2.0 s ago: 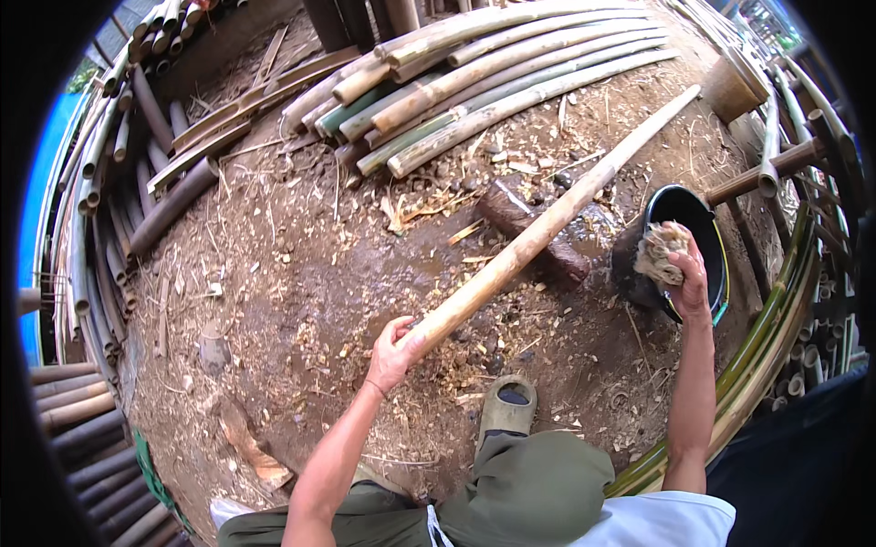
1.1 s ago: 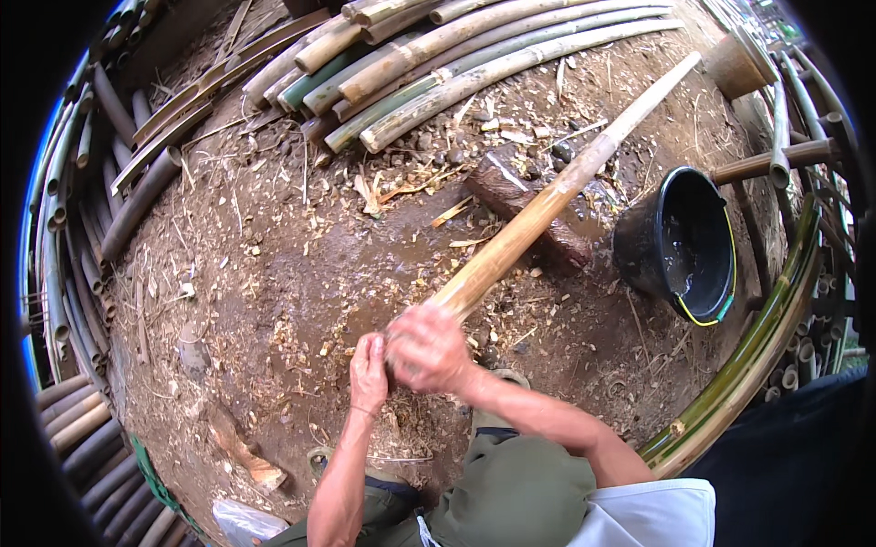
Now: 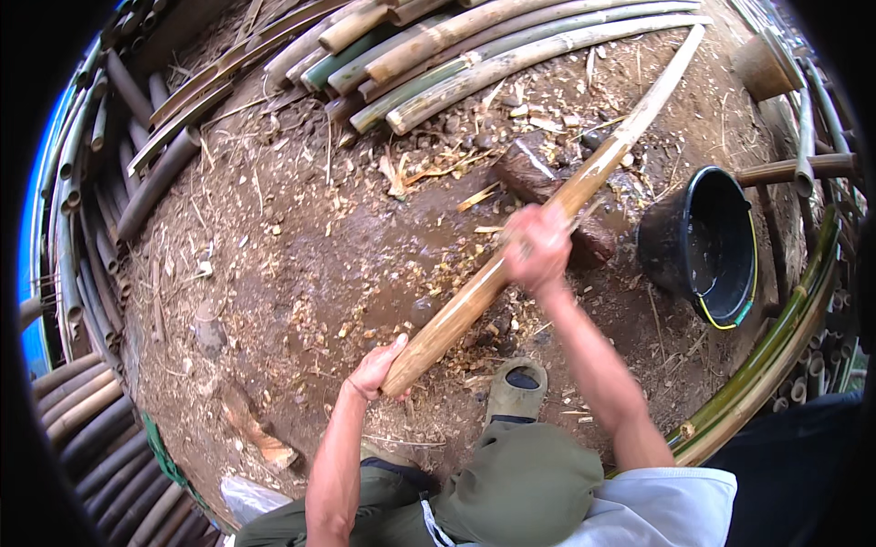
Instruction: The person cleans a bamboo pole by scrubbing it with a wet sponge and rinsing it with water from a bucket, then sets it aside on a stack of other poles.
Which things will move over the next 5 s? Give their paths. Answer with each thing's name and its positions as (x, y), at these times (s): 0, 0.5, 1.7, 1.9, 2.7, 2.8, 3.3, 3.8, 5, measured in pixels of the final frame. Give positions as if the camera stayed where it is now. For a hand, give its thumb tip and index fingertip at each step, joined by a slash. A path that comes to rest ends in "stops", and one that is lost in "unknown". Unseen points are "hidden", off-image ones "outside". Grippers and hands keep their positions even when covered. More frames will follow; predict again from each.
tan bamboo pole: (564, 202) (535, 243) (557, 212) (563, 198) (552, 212) (548, 215) (562, 206) (536, 229) (537, 232)
beige fibrous scrubbing sponge: (531, 241) (564, 217) (606, 153) (531, 231) (486, 274) (435, 341) (590, 162) (502, 272) (450, 345)
left hand: (397, 334)/(415, 357) (401, 363)/(398, 352) (362, 372)/(377, 380) (346, 368)/(372, 386) (360, 368)/(374, 389) (359, 369)/(372, 392) (447, 352)/(406, 304) (394, 404)/(378, 372) (417, 399)/(401, 370)
right hand: (509, 236)/(508, 229) (552, 204)/(550, 199) (596, 143)/(595, 142) (524, 211)/(520, 209) (468, 272)/(475, 260) (411, 343)/(416, 326) (582, 158)/(584, 150) (485, 268)/(488, 258) (427, 345)/(426, 331)

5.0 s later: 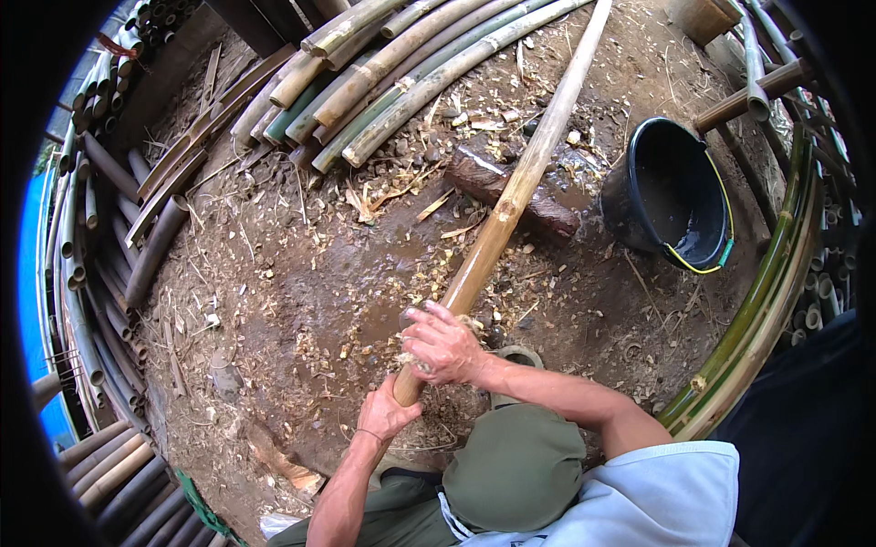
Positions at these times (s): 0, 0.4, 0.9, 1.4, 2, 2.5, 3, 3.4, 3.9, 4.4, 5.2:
tan bamboo pole: (498, 226) (478, 260) (470, 269) (418, 301) (421, 307) (433, 294) (450, 279) (452, 282) (447, 286) (454, 284) (433, 300)
beige fibrous scrubbing sponge: (435, 345) (483, 223) (477, 236) (699, 140) (664, 191) (374, 373) (407, 320) (541, 143) (511, 184) (529, 185) (371, 354)
left hand: (418, 403)/(400, 380) (412, 406)/(407, 386) (410, 413)/(416, 404) (308, 425)/(300, 398) (357, 416)/(355, 383) (377, 393)/(357, 370) (345, 432)/(339, 408) (384, 380)/(364, 360) (380, 379)/(360, 359) (379, 387)/(368, 367) (366, 389)/(357, 378)
right hand: (414, 349)/(411, 336) (473, 223)/(473, 213) (463, 237)/(469, 225) (702, 114)/(703, 100) (678, 175)/(655, 155) (354, 394)/(344, 379) (385, 349)/(379, 334) (530, 130)/(532, 129) (492, 193)/(499, 175) (512, 179)/(520, 176) (349, 366)/(351, 363)

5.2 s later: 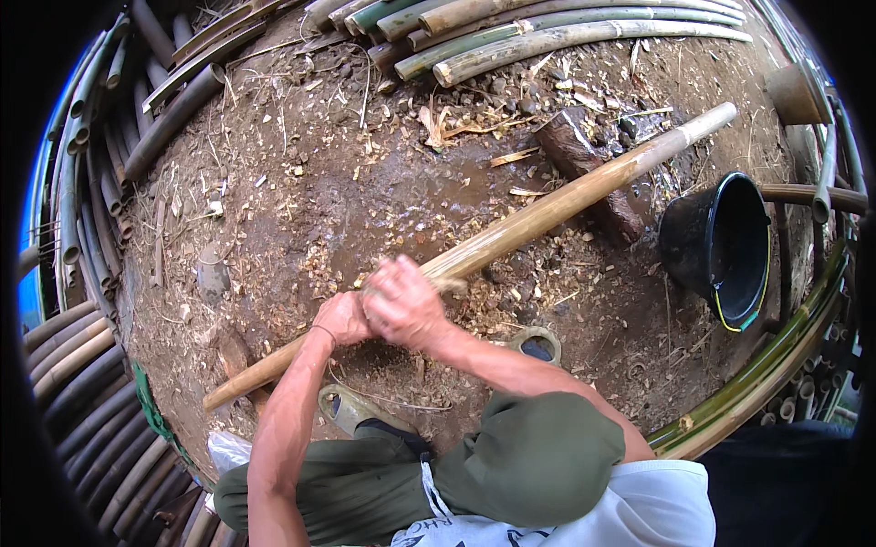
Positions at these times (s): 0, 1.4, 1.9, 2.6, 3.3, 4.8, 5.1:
tan bamboo pole: (472, 254) (481, 245) (471, 254) (464, 251) (457, 252) (463, 233) (437, 248)
beige fibrous scrubbing sponge: (397, 293) (607, 160) (627, 176) (591, 174) (423, 270) (724, 243) (643, 207)
left hand: (373, 328)/(364, 312) (382, 315)/(370, 282) (302, 364)/(288, 333) (392, 311)/(381, 289) (372, 332)/(368, 312) (375, 296)/(365, 262) (375, 297)/(363, 268)
right hand: (369, 300)/(371, 298) (595, 149)/(602, 147) (615, 159)/(624, 158) (574, 163)/(581, 164) (384, 276)/(390, 272) (746, 226)/(731, 212) (663, 179)/(648, 152)

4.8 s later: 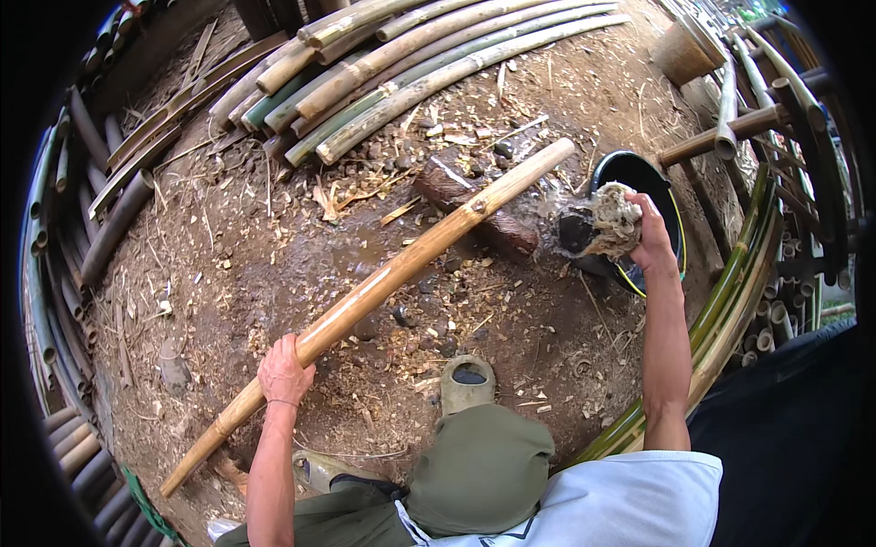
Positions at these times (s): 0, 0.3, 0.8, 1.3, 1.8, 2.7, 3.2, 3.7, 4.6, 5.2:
tan bamboo pole: (370, 293) (350, 312) (351, 319) (340, 335) (343, 323) (329, 347) (325, 318) (332, 327) (344, 333) (342, 341)
beige fibrous scrubbing sponge: (610, 220) (507, 220) (378, 298) (356, 324) (339, 332) (472, 200) (626, 196) (611, 206) (475, 205) (487, 185)
left hand: (309, 367)/(291, 338) (309, 368)/(291, 344) (306, 369)/(291, 347) (302, 396)/(299, 378) (322, 375)/(306, 338) (266, 441)/(249, 417) (309, 358)/(285, 332) (324, 362)/(299, 344) (341, 360)/(320, 347) (347, 365)/(338, 361)
right hand: (627, 195)/(610, 189) (517, 187)/(498, 169) (361, 286)/(369, 282) (340, 314)/(342, 309) (330, 332)/(332, 324) (453, 206)/(457, 204) (623, 165)/(627, 180) (627, 203)/(608, 190) (457, 204)/(461, 204) (457, 188)/(467, 188)

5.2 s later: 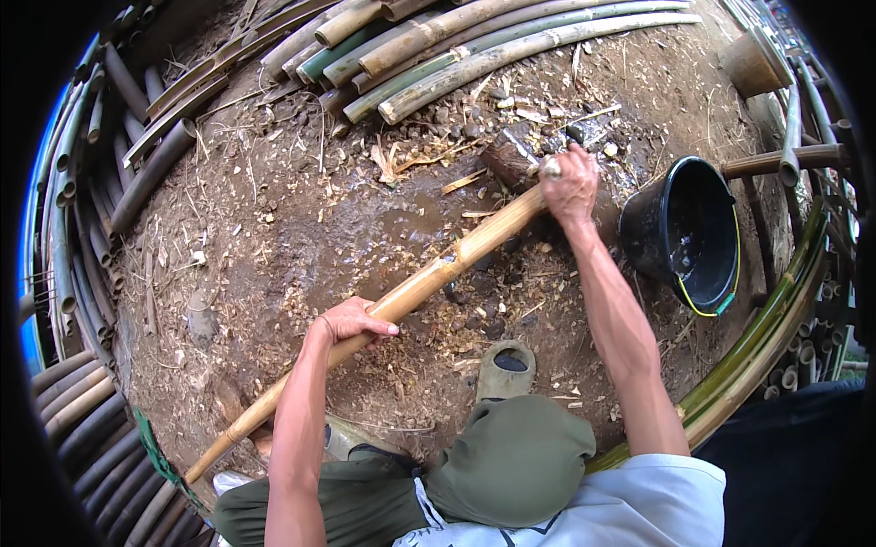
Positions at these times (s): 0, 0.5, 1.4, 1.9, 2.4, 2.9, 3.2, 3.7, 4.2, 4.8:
tan bamboo pole: (386, 310) (390, 306) (401, 296) (411, 288) (426, 280) (409, 247) (528, 140) (763, 509) hidden outside
beige fibrous scrubbing sponge: (556, 168) (548, 191) (559, 165) (508, 217) (560, 163) (696, 248) (670, 234) stops
left hand: (389, 336)/(380, 330) (382, 330)/(367, 303) (380, 329)/(369, 302) (384, 330)/(368, 315) (384, 327)/(362, 282) (271, 363)/(261, 331) (284, 254)/(281, 176) outside/(785, 502) unknown
right hand: (524, 166)/(533, 168) (528, 184)/(533, 180) (551, 163)/(555, 163) (504, 199)/(506, 201) (557, 158)/(563, 160) (711, 225)/(743, 198) (726, 303)/(797, 246) unknown

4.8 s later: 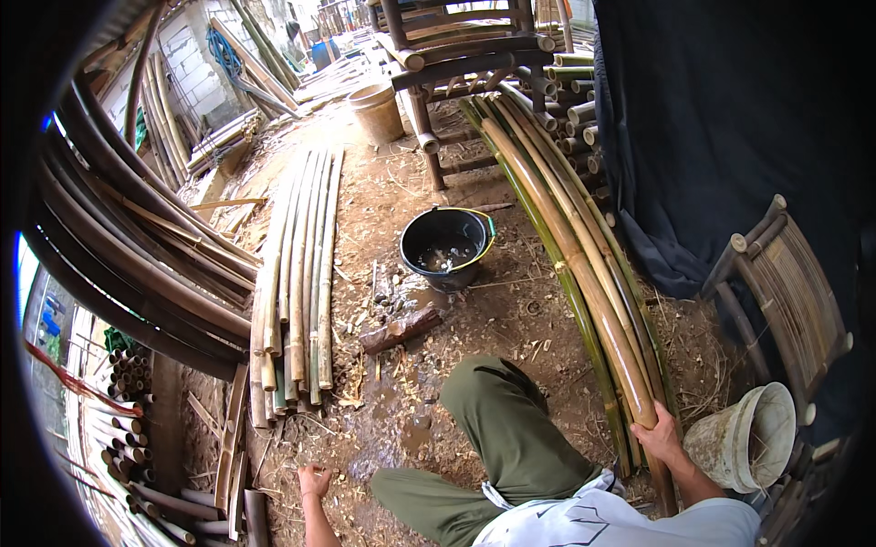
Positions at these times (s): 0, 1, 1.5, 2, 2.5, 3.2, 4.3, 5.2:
tan bamboo pole: (597, 301) (573, 232) (525, 180) stops
beige fibrous scrubbing sponge: (443, 258) (443, 258) (443, 258) (453, 268) (454, 259) (419, 443) (424, 441) (394, 341)
pale gray-green bamboo pole: (327, 260) (327, 260) (330, 263) (356, 258) (380, 312) (382, 341) (380, 336) (380, 330)
left hand: (329, 471)/(319, 471) (338, 423)/(326, 426) (351, 383)/(328, 382) (412, 376)/(397, 376) (435, 434)/(413, 441) (406, 455)/(410, 438) (417, 457)/(430, 450) (426, 454)/(442, 446)
right hand: (632, 425)/(644, 399) (608, 293)/(617, 277) (543, 270)/(537, 248) (451, 275)/(449, 265) (456, 268)/(450, 266) (419, 449)/(411, 447) (418, 437)/(407, 434) (395, 352)/(388, 349)

